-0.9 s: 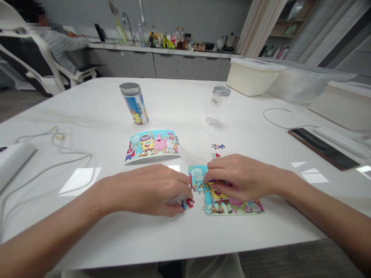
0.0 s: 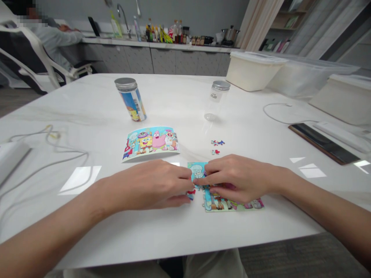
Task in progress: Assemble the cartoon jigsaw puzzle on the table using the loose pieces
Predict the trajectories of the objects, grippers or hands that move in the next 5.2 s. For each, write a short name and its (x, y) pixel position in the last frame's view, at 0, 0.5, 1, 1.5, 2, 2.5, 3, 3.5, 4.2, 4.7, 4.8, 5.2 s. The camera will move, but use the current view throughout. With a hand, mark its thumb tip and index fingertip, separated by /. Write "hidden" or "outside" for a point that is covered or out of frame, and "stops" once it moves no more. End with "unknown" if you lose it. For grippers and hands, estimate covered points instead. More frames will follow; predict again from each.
left hand: (187, 198)/(187, 194) (189, 196)/(178, 200) (188, 198)/(178, 204) (188, 196)/(181, 200) (179, 173)/(173, 179) (180, 175)/(175, 180) stops
right hand: (212, 190)/(196, 189) (212, 192)/(196, 189) (212, 193)/(197, 190) (212, 190)/(196, 186) (221, 150)/(218, 149) (224, 143)/(220, 143) (226, 145)/(223, 144) (227, 145)/(226, 142) (217, 143)/(212, 141) (218, 145)/(216, 144) (218, 146)/(213, 141) (212, 146)/(207, 148)

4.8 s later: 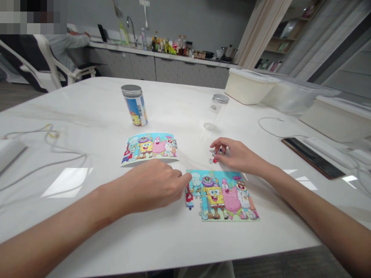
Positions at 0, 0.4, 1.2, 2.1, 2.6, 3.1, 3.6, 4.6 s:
turquoise, red and white puzzle piece: (214, 153) (210, 157) (206, 178) (204, 186) (201, 187) stops
left hand: (180, 184)/(173, 188) (179, 184)/(173, 188) (180, 185)/(172, 189) (182, 186)/(174, 190) (197, 194)/(191, 185) (196, 190)/(190, 185) (200, 196)/(187, 188) (197, 192)/(193, 197)
right hand: (216, 155)/(212, 150) (210, 155)/(206, 157) (207, 180)/(200, 178) (205, 186)/(204, 185) (202, 185)/(203, 185) (204, 187)/(203, 184) (202, 189)/(201, 185) (201, 186)/(202, 181)

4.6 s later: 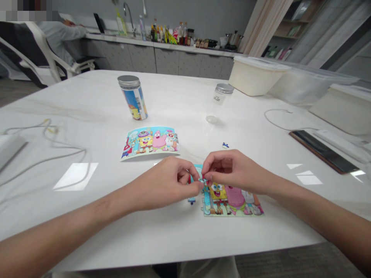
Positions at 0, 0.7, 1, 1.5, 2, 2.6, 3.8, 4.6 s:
turquoise, red and white puzzle piece: (203, 181) (200, 176) (199, 177) (200, 184) (199, 185) (200, 185) (199, 189) (202, 189)
left hand: (198, 187)/(194, 192) (200, 186)/(192, 191) (195, 176)/(186, 186) (198, 187)/(192, 192) (196, 185)/(191, 193) (198, 185)/(191, 193) (182, 202)/(177, 211) (182, 203)/(177, 208)
right hand: (203, 181)/(204, 176) (202, 180)/(201, 172) (202, 179)/(201, 176) (202, 182)/(203, 180) (202, 187)/(202, 181) (202, 184)/(202, 184) (204, 189)/(198, 190) (203, 188)/(202, 188)

